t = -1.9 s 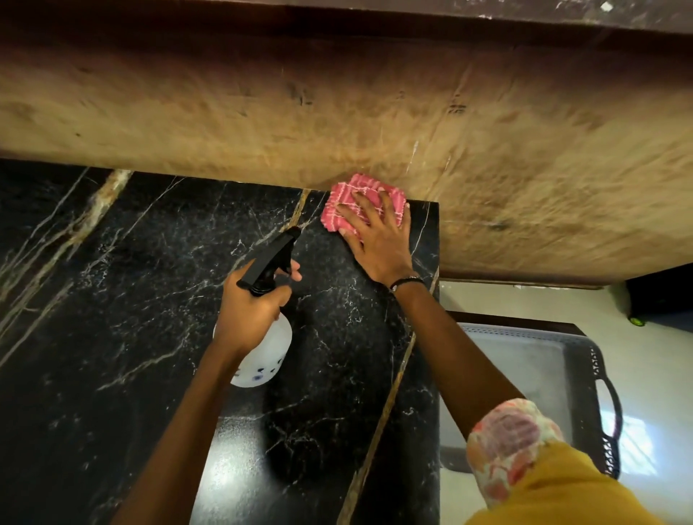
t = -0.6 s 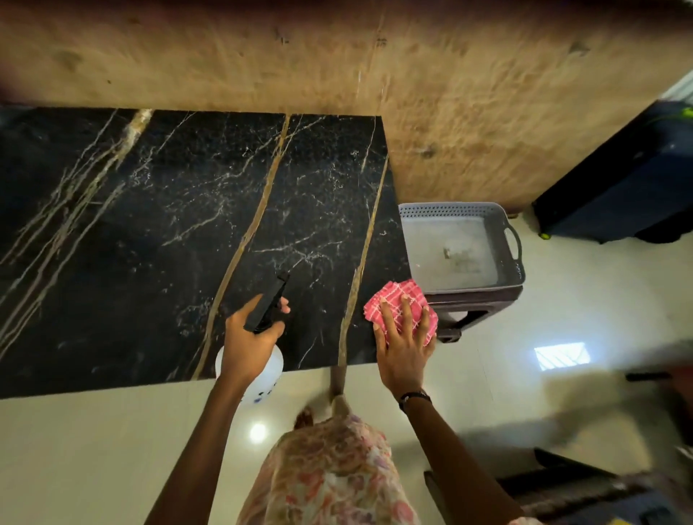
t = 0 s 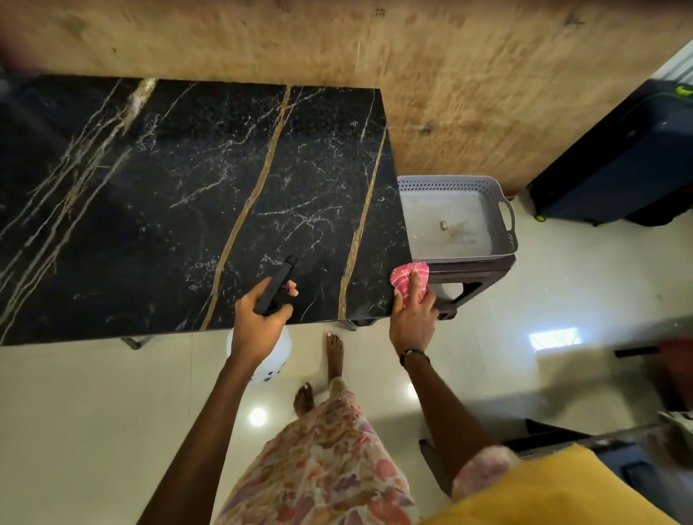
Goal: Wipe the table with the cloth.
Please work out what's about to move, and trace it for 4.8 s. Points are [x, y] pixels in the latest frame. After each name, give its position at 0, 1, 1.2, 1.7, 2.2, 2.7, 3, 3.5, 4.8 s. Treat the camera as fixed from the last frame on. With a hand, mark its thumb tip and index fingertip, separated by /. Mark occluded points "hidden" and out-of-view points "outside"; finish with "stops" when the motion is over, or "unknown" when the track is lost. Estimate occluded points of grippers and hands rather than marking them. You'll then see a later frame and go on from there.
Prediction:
pink checked cloth: [410, 281] [248, 299] [200, 294] [4, 313] outside outside outside [5, 85] [29, 78]
white spray bottle with black trigger: [264, 328] [138, 351] [89, 366] outside outside outside outside outside outside
left hand: [286, 307]/[296, 289] [137, 321]/[131, 300] [84, 339]/[70, 316] outside outside outside outside outside outside
right hand: [397, 294]/[415, 277] [259, 324]/[235, 314] [208, 322]/[182, 311] [1, 345]/outside outside outside outside outside [7, 93]/[20, 74]

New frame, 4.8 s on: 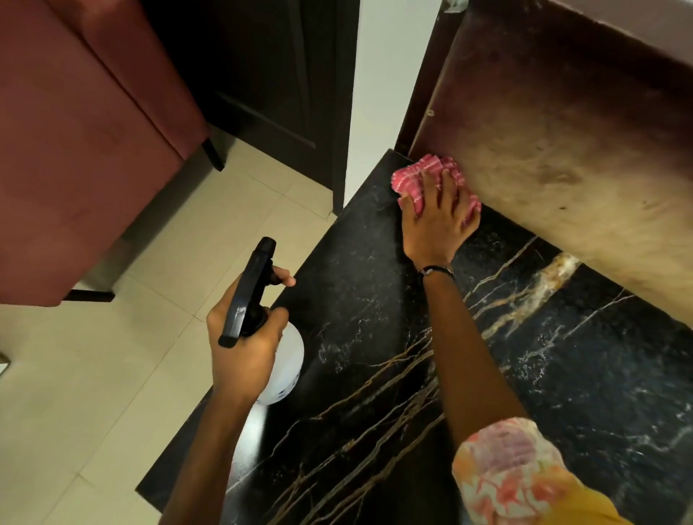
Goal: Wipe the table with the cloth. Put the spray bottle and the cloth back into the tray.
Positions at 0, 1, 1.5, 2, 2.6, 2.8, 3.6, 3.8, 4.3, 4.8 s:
pink checked cloth: [435, 186] [391, 473] [325, 480] [317, 497] [319, 490] stops
white spray bottle with black trigger: [260, 333] outside outside outside outside outside outside outside outside outside
left hand: [279, 308]/[285, 283] [213, 513]/[217, 496] outside outside/[186, 515] outside/[181, 524] outside/[182, 521] outside outside outside outside
right hand: [407, 199]/[429, 177] outside/[365, 483] outside/[312, 488] outside/[331, 500] outside/[199, 516] outside outside outside outside outside

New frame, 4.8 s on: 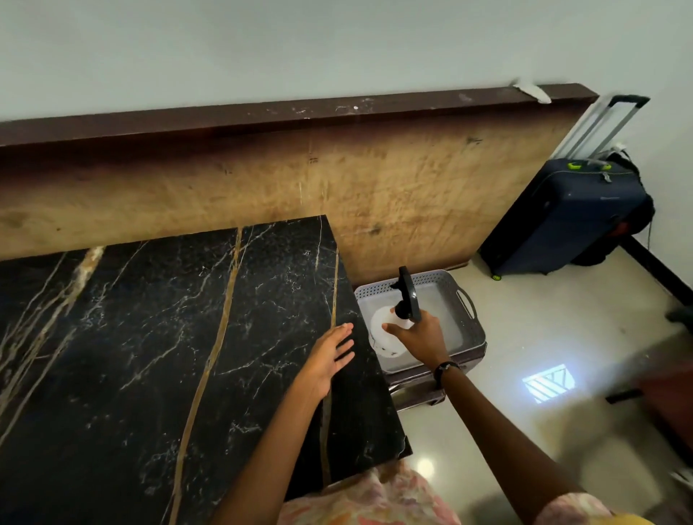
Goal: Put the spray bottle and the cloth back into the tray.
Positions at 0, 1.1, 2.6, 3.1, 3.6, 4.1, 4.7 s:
pink checked cloth: outside outside outside outside [91, 410] [346, 328] [448, 319]
left hand: [348, 328]/[354, 325] [366, 328]/[371, 323] outside outside [74, 425]/[62, 423] [353, 337]/[342, 329] [432, 319]/[421, 311]
right hand: [383, 326]/[395, 316] [407, 331]/[402, 319] outside/[49, 517] [75, 501]/[68, 497] [149, 376]/[144, 410] [360, 328]/[348, 323] [454, 316]/[454, 309]

